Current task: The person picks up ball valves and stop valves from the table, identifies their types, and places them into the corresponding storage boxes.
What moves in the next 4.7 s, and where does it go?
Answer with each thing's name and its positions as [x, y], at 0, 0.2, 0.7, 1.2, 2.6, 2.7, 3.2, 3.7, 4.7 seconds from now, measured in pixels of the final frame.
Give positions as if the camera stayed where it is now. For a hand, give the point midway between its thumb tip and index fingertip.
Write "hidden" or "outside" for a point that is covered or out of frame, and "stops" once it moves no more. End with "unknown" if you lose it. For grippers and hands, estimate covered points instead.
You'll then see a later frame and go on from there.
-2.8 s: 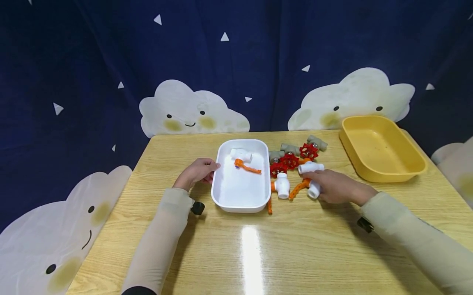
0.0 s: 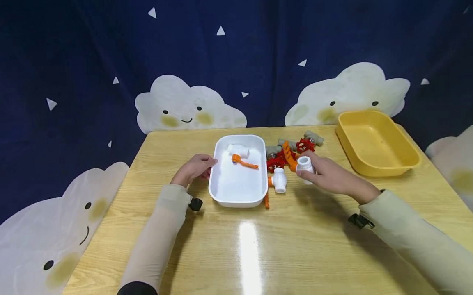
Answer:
white ball valve with orange lever: [303, 166] [298, 165] [292, 163] [283, 164] [259, 170] [256, 171] [248, 175] stops
right hand: [300, 168] [295, 166] [289, 167] [281, 168] [260, 173] [259, 173] [250, 177] [248, 178] [241, 173]

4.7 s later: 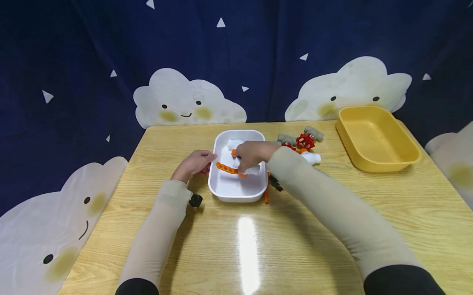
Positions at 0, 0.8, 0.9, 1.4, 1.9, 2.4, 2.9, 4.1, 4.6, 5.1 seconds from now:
right hand: [241, 168] [240, 168] [238, 167] [241, 170] [240, 169] [246, 170] [246, 170] [247, 167] [246, 162] [244, 157]

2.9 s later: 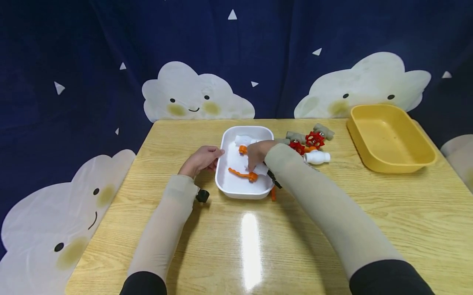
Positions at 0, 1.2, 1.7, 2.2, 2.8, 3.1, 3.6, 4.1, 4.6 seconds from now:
white ball valve with orange lever: [259, 170] [260, 170] [258, 166] [257, 163] stops
right hand: [253, 167] [255, 164] [254, 158] [252, 154] [262, 147] [268, 148] [286, 148] [310, 143] [316, 146]

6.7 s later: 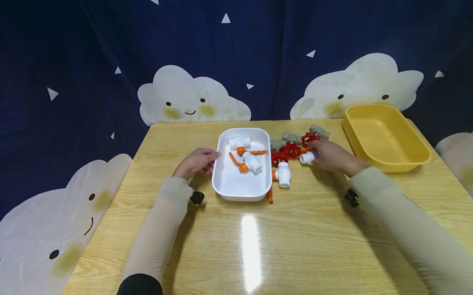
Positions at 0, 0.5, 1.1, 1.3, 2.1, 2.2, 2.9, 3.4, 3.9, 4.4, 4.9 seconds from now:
white ball valve with orange lever: [309, 157] [309, 159] [313, 161] [313, 161] [314, 162] [314, 162] [315, 162] [319, 160] [321, 158] [322, 155] [320, 154]
right hand: [312, 154] [310, 160] [314, 163] [314, 163] [313, 163] [313, 163] [314, 164] [319, 161] [319, 158] [320, 155] [319, 151]

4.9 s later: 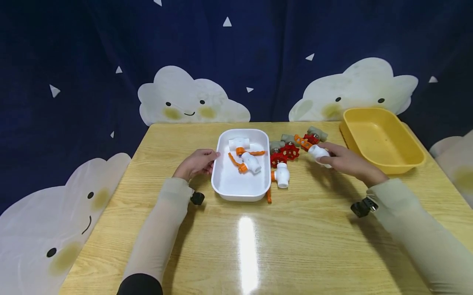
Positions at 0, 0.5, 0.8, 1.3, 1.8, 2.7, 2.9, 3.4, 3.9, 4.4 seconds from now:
white ball valve with orange lever: [319, 154] [312, 155] [309, 155] [298, 156] [283, 161] [254, 168] [250, 168] [238, 172] [241, 172] [248, 180]
right hand: [317, 152] [310, 153] [307, 153] [296, 155] [283, 161] [256, 168] [252, 168] [240, 172] [246, 176] [241, 173]

